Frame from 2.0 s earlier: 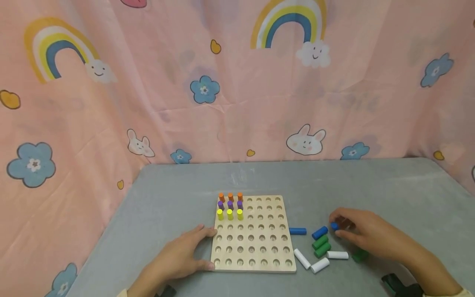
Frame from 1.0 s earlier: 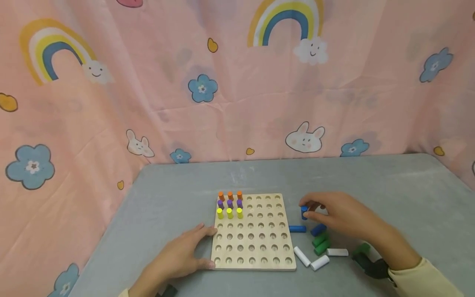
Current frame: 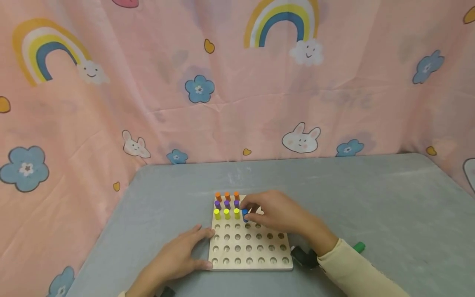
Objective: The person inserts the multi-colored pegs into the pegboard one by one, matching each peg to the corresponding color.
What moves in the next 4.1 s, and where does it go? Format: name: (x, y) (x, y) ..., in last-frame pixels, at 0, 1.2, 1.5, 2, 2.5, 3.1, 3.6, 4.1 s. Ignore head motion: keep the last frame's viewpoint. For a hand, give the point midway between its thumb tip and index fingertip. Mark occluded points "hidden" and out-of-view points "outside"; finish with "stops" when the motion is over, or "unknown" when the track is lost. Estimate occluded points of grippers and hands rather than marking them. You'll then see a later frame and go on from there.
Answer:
blue peg: (245, 214) (216, 221) stops
right hand: (249, 215) (222, 221) (221, 221) (222, 223) (245, 222) (297, 226) (309, 226) (316, 226)

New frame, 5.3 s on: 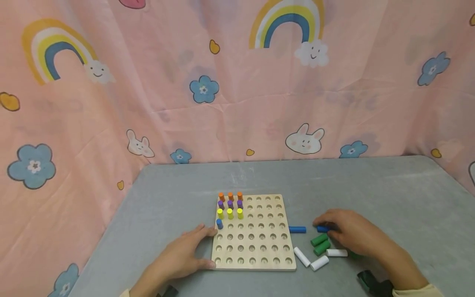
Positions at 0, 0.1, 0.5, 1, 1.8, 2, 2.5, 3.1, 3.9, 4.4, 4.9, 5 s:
blue peg: (324, 229) (323, 229) (322, 222) (305, 212) (260, 209) (254, 212) (241, 216) (229, 220) stops
right hand: (325, 231) (325, 231) (323, 224) (307, 212) (266, 209) (259, 212) (246, 216) (235, 221) (238, 222) (275, 213) (296, 228) (298, 228)

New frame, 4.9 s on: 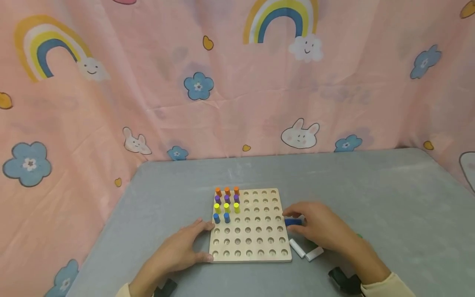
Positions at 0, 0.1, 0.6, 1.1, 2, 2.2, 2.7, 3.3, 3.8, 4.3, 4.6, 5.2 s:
blue peg: (293, 222) (293, 222) (292, 223) (292, 224) (293, 216) (292, 217) (290, 215) (254, 210) (236, 214) (235, 215) stops
right hand: (291, 221) (293, 221) (293, 224) (293, 225) (295, 217) (295, 218) (293, 215) (258, 210) (241, 215) (241, 217) (244, 215) (298, 217)

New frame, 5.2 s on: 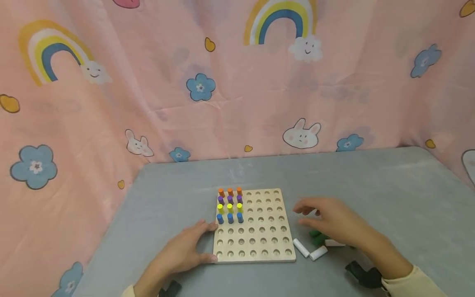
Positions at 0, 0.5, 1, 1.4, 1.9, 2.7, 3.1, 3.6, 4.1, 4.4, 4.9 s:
green peg: (358, 241) (358, 241) (357, 240) (350, 234) (346, 217) (338, 219) (338, 218) (328, 211) (287, 210) (272, 209) (249, 215)
right hand: (301, 217) (339, 234) (353, 243) (349, 234) (343, 213) (339, 219) (339, 220) (329, 213) (292, 212) (277, 211) (252, 216)

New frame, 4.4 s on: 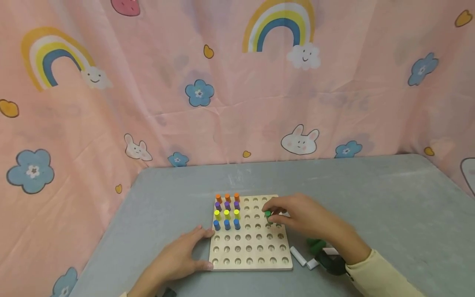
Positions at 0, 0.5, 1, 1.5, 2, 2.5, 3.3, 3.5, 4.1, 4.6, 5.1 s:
green peg: (268, 215) (245, 221) (219, 228) (214, 231) (215, 232) stops
green peg: (313, 242) (313, 242) (313, 242) (313, 242) (313, 242) (313, 242) (313, 242) (313, 240) (310, 241) (310, 238) (304, 227)
right hand: (273, 217) (249, 222) (225, 230) (220, 233) (220, 234) (240, 234) (306, 233) (312, 232) (310, 238) (311, 238) (308, 227)

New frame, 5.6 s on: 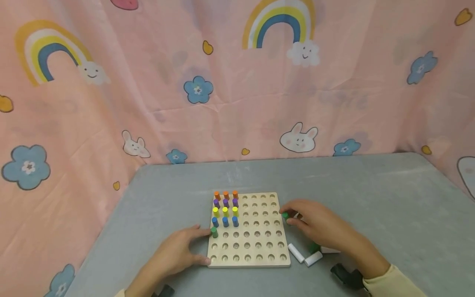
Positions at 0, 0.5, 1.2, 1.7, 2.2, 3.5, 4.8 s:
green peg: (286, 217) (253, 223) (226, 227) (224, 230) stops
green peg: (315, 247) (315, 247) (315, 247) (315, 247) (315, 247) (316, 247) (287, 222)
right hand: (289, 217) (257, 223) (233, 228) (229, 231) (238, 231) (312, 246) (289, 222)

